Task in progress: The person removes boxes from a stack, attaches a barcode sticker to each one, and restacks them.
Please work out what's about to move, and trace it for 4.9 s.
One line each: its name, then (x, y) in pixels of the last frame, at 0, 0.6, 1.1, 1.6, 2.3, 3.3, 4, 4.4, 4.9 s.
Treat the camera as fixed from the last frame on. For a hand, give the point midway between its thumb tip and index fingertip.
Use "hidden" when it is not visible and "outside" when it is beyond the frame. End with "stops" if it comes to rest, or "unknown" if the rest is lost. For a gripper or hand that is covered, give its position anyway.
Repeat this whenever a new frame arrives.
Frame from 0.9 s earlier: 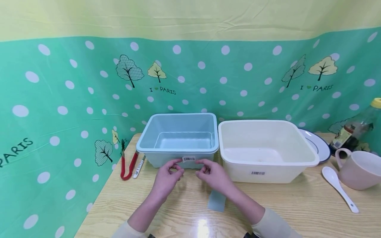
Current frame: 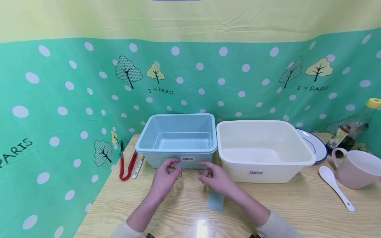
white plastic tub: (263, 151) (263, 151) (263, 151) (263, 151) (267, 154) (269, 155) (278, 145) (280, 137) (267, 123)
left hand: (178, 166) (197, 166) (216, 160) (223, 159) (226, 159) (229, 152) (230, 144) (225, 137) (208, 126)
right hand: (195, 172) (214, 181) (245, 174) (303, 145) (313, 154) (307, 157) (317, 146) (322, 138) (312, 129)

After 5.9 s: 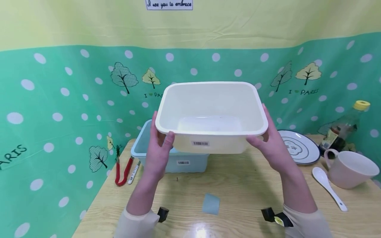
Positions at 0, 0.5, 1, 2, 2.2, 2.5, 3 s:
white plastic tub: (211, 118) (194, 119) (179, 117) (173, 125) (174, 128) (175, 131) (178, 134)
left hand: (160, 121) (145, 122) (130, 120) (129, 125) (133, 129) (136, 134) (141, 141)
right hand: (251, 119) (233, 119) (216, 117) (205, 122) (205, 125) (205, 129) (204, 137)

